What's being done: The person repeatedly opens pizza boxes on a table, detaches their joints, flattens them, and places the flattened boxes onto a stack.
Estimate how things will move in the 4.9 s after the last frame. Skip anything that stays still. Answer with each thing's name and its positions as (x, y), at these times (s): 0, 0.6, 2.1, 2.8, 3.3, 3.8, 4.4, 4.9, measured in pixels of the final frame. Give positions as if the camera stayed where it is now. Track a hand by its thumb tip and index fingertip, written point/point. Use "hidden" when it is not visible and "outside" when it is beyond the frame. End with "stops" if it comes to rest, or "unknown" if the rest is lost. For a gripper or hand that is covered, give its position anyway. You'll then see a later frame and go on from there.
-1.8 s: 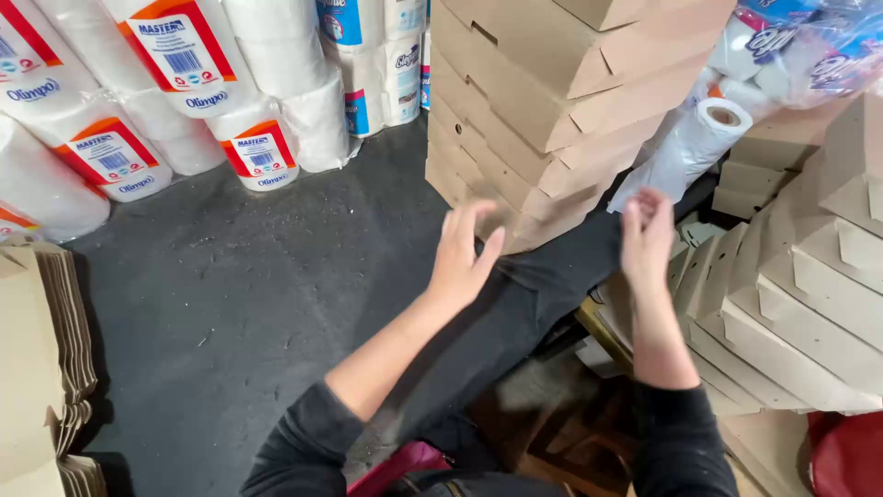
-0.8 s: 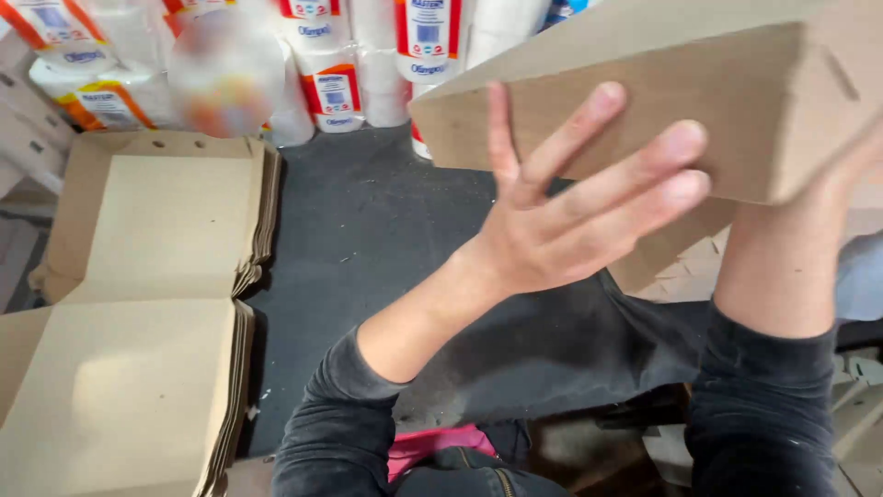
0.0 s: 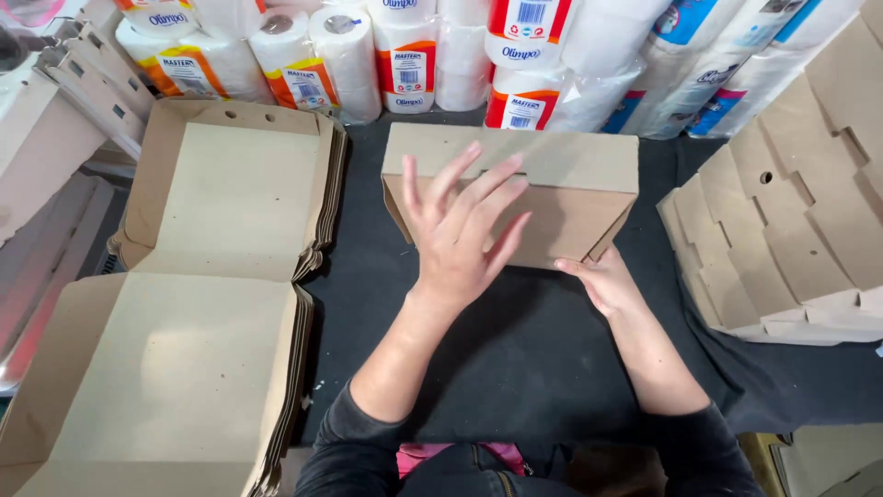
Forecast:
brown cardboard pizza box: (510, 193) (514, 210) (508, 224) (505, 216) (509, 226) (510, 218) (498, 219) (498, 212)
left hand: (531, 206)/(527, 180) (529, 216)/(517, 205) (440, 308)/(418, 249) (442, 296)/(417, 234) (446, 297)/(422, 234) (440, 284)/(413, 222) (430, 246)/(427, 253) (404, 217)/(402, 224)
right hand: (556, 262)/(569, 222) (617, 260)/(645, 180) (588, 134)/(572, 121) (612, 214)/(609, 224) (633, 226)/(629, 258) (683, 288)/(672, 249) (621, 279)/(664, 254) (618, 277)/(662, 254)

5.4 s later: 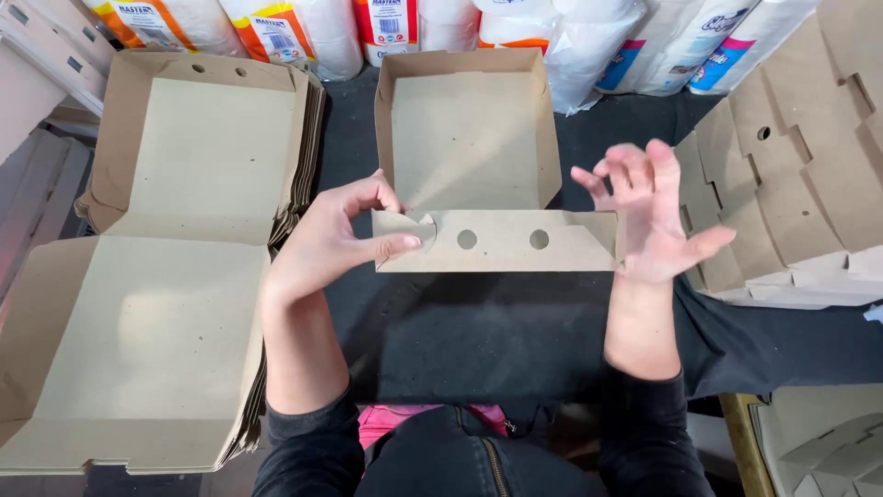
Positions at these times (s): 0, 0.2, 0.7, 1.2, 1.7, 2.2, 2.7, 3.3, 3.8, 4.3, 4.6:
brown cardboard pizza box: (476, 186) (485, 218) (474, 225) (480, 195) (492, 197) (497, 197) (490, 191) (493, 194) (480, 196) (420, 207) (419, 203)
left hand: (417, 244)/(391, 229) (432, 306)/(430, 251) (404, 385)/(410, 375) (271, 205)/(275, 214) (384, 173)/(386, 160) (438, 295)/(445, 285) (425, 272)/(439, 269) (421, 270)/(438, 267) (404, 265)/(417, 268) (351, 277)/(367, 277) (469, 279)/(462, 277)
right hand: (715, 232)/(649, 145) (599, 133)/(603, 120) (556, 134)/(545, 128) (632, 199)/(610, 188) (610, 256)/(588, 244) (522, 316)/(516, 295) (480, 272)/(474, 265) (493, 273)/(488, 268) (556, 271)/(558, 262) (491, 279)/(491, 277) (502, 283)/(497, 268)

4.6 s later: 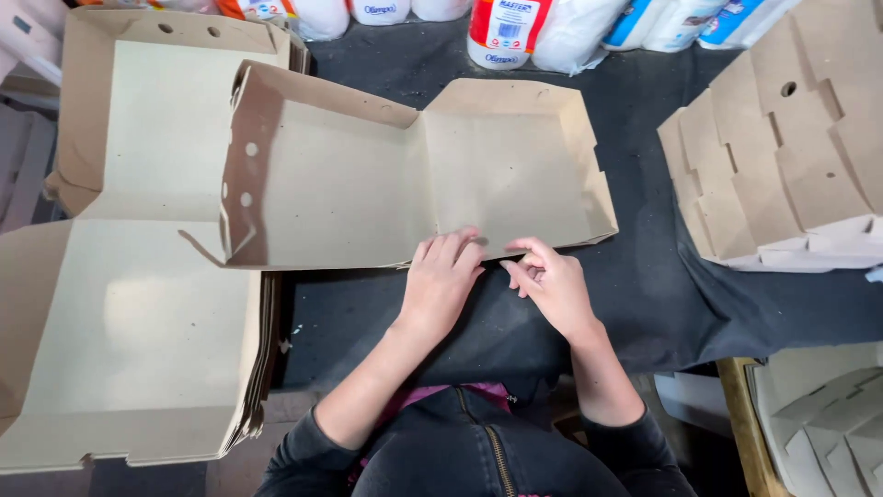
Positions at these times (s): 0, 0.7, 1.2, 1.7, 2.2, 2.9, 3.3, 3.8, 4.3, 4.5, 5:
brown cardboard pizza box: (425, 182) (430, 178) (429, 178) (434, 180) (427, 174) (499, 101) (415, 103) (401, 168) (449, 143) stops
left hand: (479, 261)/(472, 260) (490, 247)/(503, 238) (490, 246)/(503, 240) (500, 233)/(515, 232) (556, 93)/(528, 110) (481, 14)/outside (323, 85)/(285, 9) (171, 219)/(244, 165) (376, 219)/(340, 189) (463, 237)/(463, 233) (465, 231)/(470, 229)
right hand: (513, 264)/(508, 249) (593, 230)/(583, 231) (620, 222)/(609, 234) (626, 215)/(640, 198) (629, 214)/(630, 201) (683, 204)/(658, 172) (659, 194)/(638, 177) (457, 332)/(447, 284) (559, 233)/(566, 230) (563, 224)/(571, 227) (562, 226)/(571, 228)

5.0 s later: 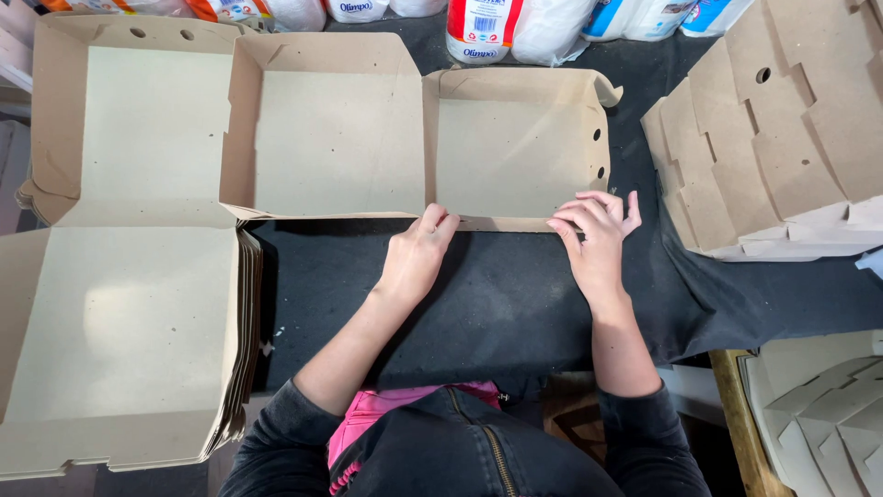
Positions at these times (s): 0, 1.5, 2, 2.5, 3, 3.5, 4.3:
brown cardboard pizza box: (425, 145) (422, 149) (397, 153) (385, 150) (380, 145) (390, 150) (356, 189)
left hand: (446, 228)/(450, 226) (442, 296)/(432, 292) (208, 247)/(203, 244) (214, 205)/(220, 201) (179, 194)/(180, 196) (199, 135)/(188, 94) (88, 325)/(111, 272)
right hand: (543, 221)/(553, 222) (553, 219)/(566, 224) (463, 229)/(460, 220) (331, 215)/(330, 210) (335, 203)/(338, 203) (355, 272)/(354, 249) (539, 209)/(559, 232)

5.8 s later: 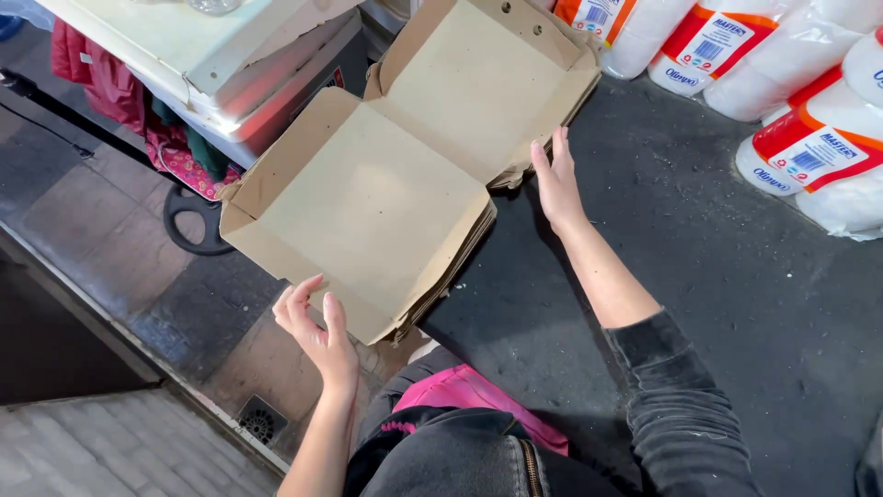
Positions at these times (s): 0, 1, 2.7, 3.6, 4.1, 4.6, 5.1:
brown cardboard pizza box: (428, 145) (431, 146) (510, 164) stops
brown cardboard pizza box: hidden hidden hidden outside outside (789, 289) (807, 299)
left hand: (325, 296)/(315, 279) (322, 305)/(298, 291) outside outside (801, 326)/(805, 264) (754, 388)/(788, 361) (795, 372)/(844, 342)
right hand: (532, 143)/(559, 126) (461, 259)/(465, 212) unknown

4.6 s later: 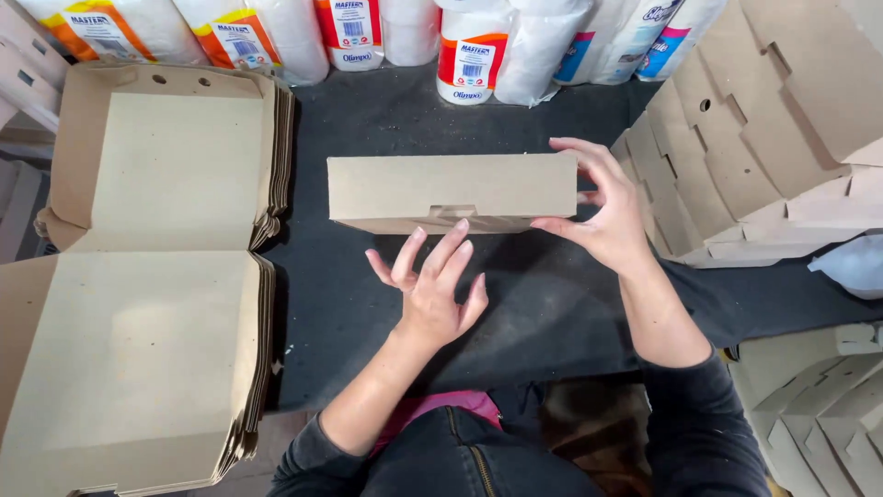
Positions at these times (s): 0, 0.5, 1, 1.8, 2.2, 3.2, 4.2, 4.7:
brown cardboard pizza box: (453, 191) (457, 193) (456, 171) (445, 171) (447, 177) (443, 176) (448, 200) (448, 196)
left hand: (484, 274)/(473, 245) (496, 245)/(493, 207) (487, 236)/(492, 204) (380, 225)/(347, 155) (396, 232)/(352, 167) (395, 230)/(346, 165) (369, 231)/(360, 248) (343, 222)/(340, 237)
right hand: (531, 222)/(552, 158) (563, 228)/(587, 135) (610, 171)/(555, 142) (551, 213)/(537, 197) (561, 191)/(565, 195) (631, 171)/(601, 193) (638, 197)/(607, 218) (645, 194)/(611, 216)

